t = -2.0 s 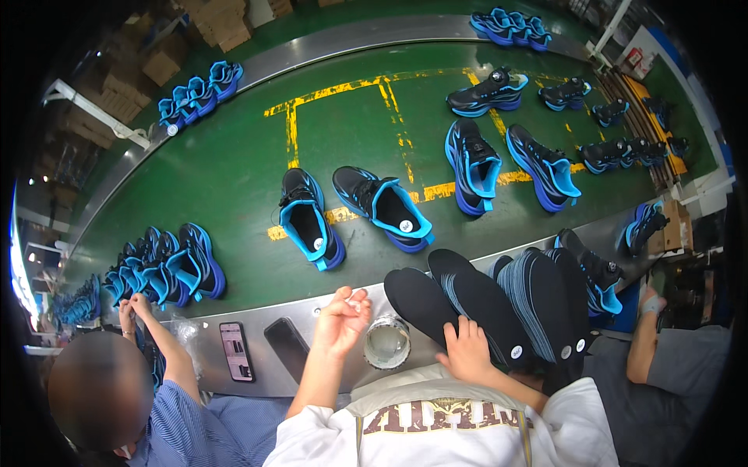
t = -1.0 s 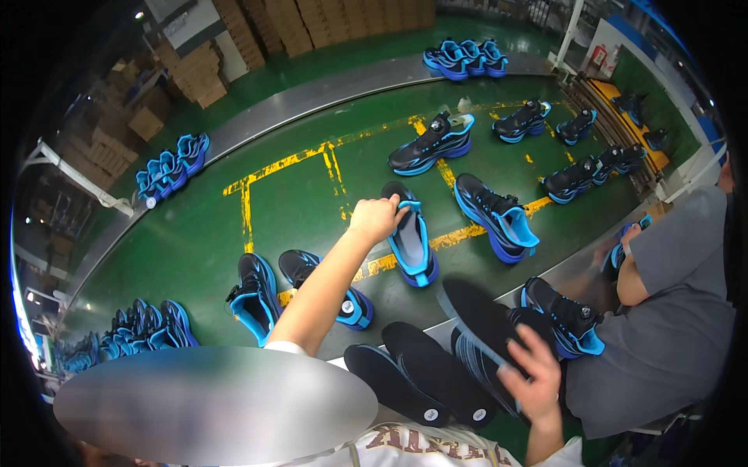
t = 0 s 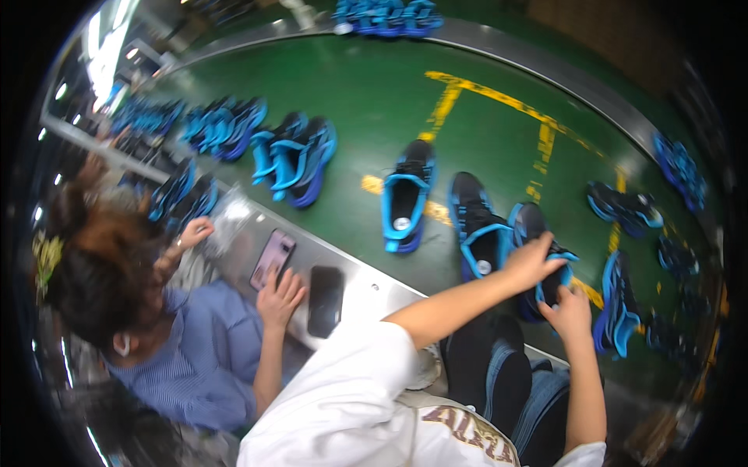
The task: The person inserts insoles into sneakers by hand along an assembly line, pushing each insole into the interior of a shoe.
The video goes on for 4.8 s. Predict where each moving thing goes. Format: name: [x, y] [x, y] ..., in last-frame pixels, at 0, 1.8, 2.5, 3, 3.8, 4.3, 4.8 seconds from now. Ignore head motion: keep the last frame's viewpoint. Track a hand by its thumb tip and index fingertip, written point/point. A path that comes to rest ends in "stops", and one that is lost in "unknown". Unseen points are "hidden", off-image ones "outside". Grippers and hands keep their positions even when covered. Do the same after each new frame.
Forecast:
black and blue sneaker: [538, 259] [554, 266] [559, 273] stops
black and blue sneaker: [615, 304] [615, 304] [615, 304] [615, 304] [615, 304] [613, 310] [600, 295]
black insole with blue underside: hidden hidden hidden hidden [537, 388] [530, 399] [548, 413]
left hand: [566, 262]/[556, 242] [585, 276]/[578, 259] [580, 254]/[576, 238] [555, 282]/[561, 261] [531, 212]/[535, 208] [624, 329]/[635, 307] [619, 262]/[609, 258]
right hand: [548, 309]/[561, 302] [543, 279]/[542, 264] [551, 322]/[554, 322] [542, 342]/[548, 337] [508, 431]/[535, 416] [502, 438]/[531, 432] [545, 443]/[556, 435]

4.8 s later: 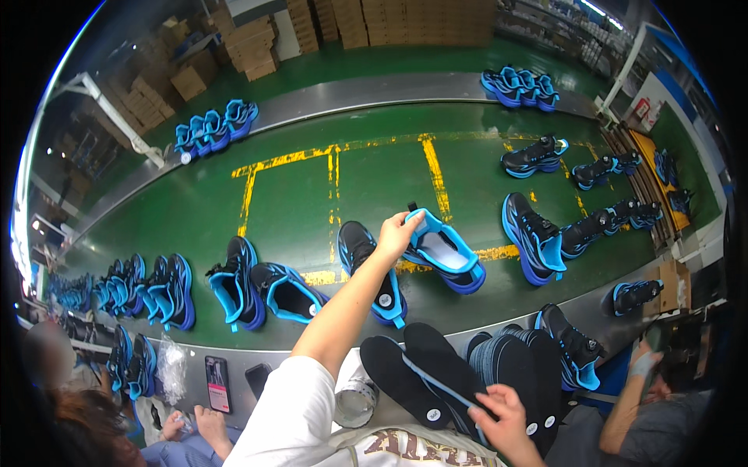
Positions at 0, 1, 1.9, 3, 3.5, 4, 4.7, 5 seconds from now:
black and blue sneaker: [442, 251] [429, 269] [441, 269] [444, 259] [444, 258] [447, 259] [447, 260] [431, 250]
black insole with blue underside: [450, 385] [440, 275] [449, 274] hidden hidden [458, 262] [437, 260] [437, 260]
left hand: [422, 214]/[418, 217] [435, 240]/[431, 243] [444, 249]/[437, 254] [460, 234]/[450, 229] [466, 247]/[452, 234] [450, 241]/[441, 229] [449, 268]/[443, 260] [419, 234]/[415, 223]
right hand: [472, 411]/[479, 397] [447, 298]/[455, 292] [448, 285]/[453, 286] [462, 277]/[445, 265] [452, 273]/[444, 261] [470, 285]/[470, 281] [486, 326]/[485, 313] [454, 299]/[455, 288]

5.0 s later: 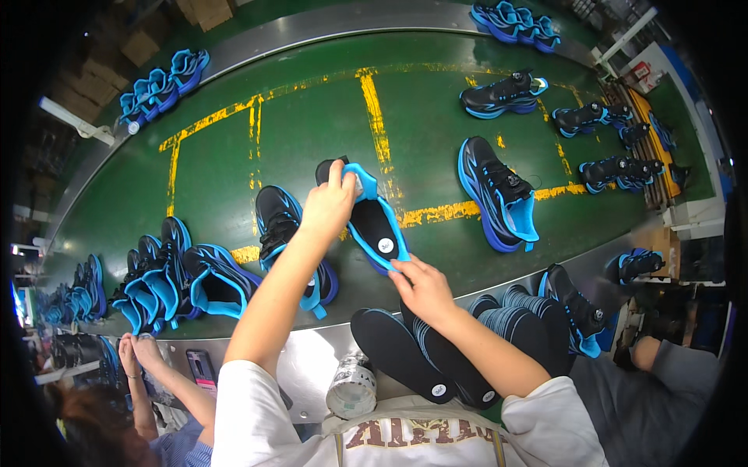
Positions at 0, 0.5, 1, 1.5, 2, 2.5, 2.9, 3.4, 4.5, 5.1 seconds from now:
black and blue sneaker: [497, 194] [497, 194] [497, 194] [497, 194] [497, 194] [497, 194] [475, 198] [441, 208] [450, 205] [444, 211]
black insole with blue underside: hidden [454, 337] [454, 337] [470, 345] [436, 369] [506, 350] [603, 229] [486, 224] [475, 205] [465, 210]
left hand: [352, 195]/[347, 183] [302, 238]/[300, 239] [391, 382]/[387, 377] [405, 381]/[413, 360] [390, 384]/[387, 375] [489, 212]/[490, 164] [465, 158]/[448, 150] [435, 169]/[426, 172] [464, 183]/[452, 175] [453, 190]/[444, 180]
right hand: [395, 277]/[397, 263] [437, 367]/[440, 344] [439, 386]/[443, 356] [438, 372]/[452, 349] [465, 393]/[479, 370] [521, 367]/[512, 368] [602, 286]/[602, 284] [516, 242]/[518, 239] [473, 221]/[467, 215] [460, 235]/[463, 229]

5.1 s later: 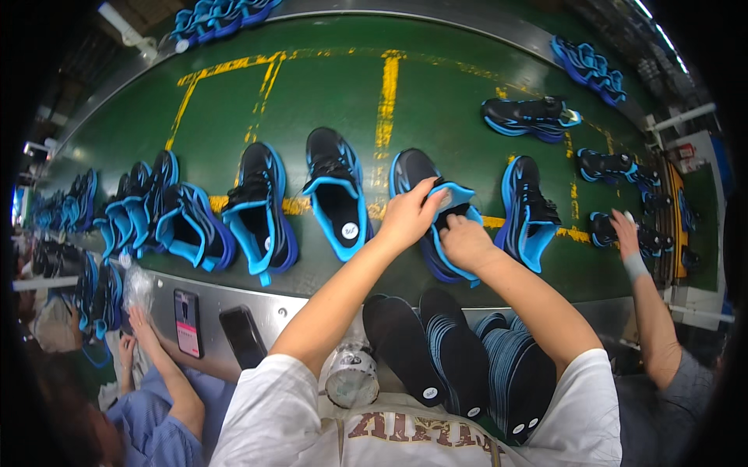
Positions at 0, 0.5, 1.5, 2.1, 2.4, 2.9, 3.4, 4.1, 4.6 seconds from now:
black and blue sneaker: [432, 214] [431, 216] [437, 205] [447, 208] [443, 214] [442, 211] [442, 213] [439, 200] [430, 198]
black insole with blue underside: hidden hidden hidden hidden hidden [488, 343] [496, 339] [531, 350] [597, 300]
left hand: [443, 194]/[438, 181] [447, 194]/[443, 188] [442, 179]/[424, 158] [453, 212]/[462, 188] [441, 197]/[447, 173] [441, 183]/[434, 174] [454, 211]/[448, 204] [461, 172]/[459, 166] [534, 236]/[540, 188]
right hand: [442, 244]/[447, 238] [451, 242]/[445, 231] [448, 264]/[460, 257] [464, 289]/[470, 277] [462, 309]/[468, 287] [485, 393]/[505, 374] [495, 387]/[517, 372] [528, 389]/[532, 373] [599, 312]/[595, 312]

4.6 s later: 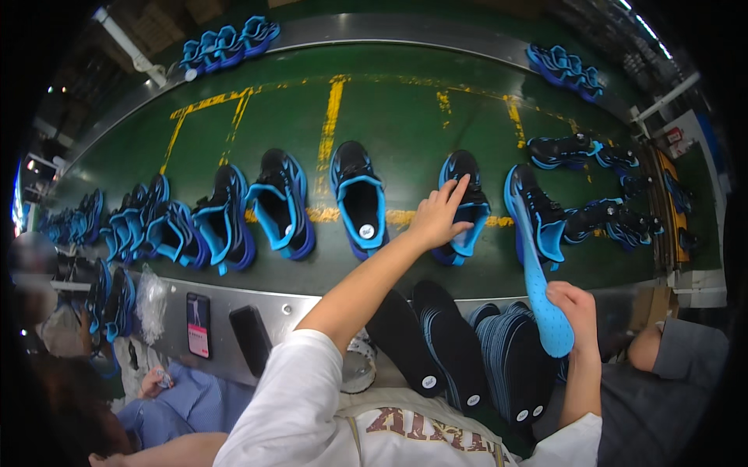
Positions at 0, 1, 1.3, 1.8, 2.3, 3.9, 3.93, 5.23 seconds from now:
black and blue sneaker: [462, 208] [461, 216] [453, 218] [455, 217] [452, 221] [444, 224] [444, 224] [433, 209]
black insole with blue underside: [539, 280] [476, 221] [471, 227] [474, 223] [467, 228] [450, 221] stops
left hand: [469, 226]/[466, 176] [467, 191]/[455, 195] [465, 188]/[455, 190] [462, 192]/[455, 191] [452, 194]/[449, 195] [411, 300]/[414, 293] [427, 322]/[430, 315] [481, 259]/[470, 228]
right hand: [547, 295]/[543, 296] [474, 241]/[479, 238] [479, 249]/[487, 246] [465, 237]/[466, 235] [463, 251]/[461, 249] [476, 316]/[482, 289] [480, 306]/[488, 277] [501, 308]/[501, 290]

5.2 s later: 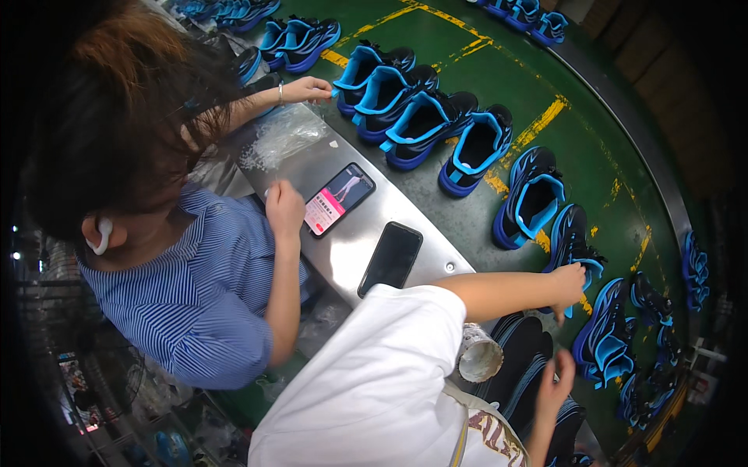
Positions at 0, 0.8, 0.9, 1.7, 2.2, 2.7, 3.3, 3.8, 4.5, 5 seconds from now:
black and blue sneaker: [601, 329] [601, 329] [601, 329] [601, 329] [596, 322] [584, 303] [585, 301] [582, 301] [578, 301] [585, 303]
black insole with blue underside: hidden [534, 401] [534, 401] [550, 411] [571, 410] [602, 351] [585, 314] [582, 314] [574, 311] [573, 327]
left hand: [566, 319]/[577, 292] [547, 315]/[553, 296] [543, 316]/[558, 288] [575, 319]/[587, 302] [627, 306]/[623, 295] [613, 291]/[606, 282] [610, 294]/[604, 279] [609, 300]/[600, 286] [610, 297]/[606, 284] [601, 316]/[613, 303]
right hand: [551, 365]/[561, 352] [484, 403]/[504, 403] [484, 411]/[502, 412] [527, 435]/[549, 425] [559, 447]/[565, 438] [610, 381]/[610, 381] [590, 326]/[589, 327] [583, 327]/[581, 325] [571, 327]/[571, 322] [571, 340]/[569, 343]

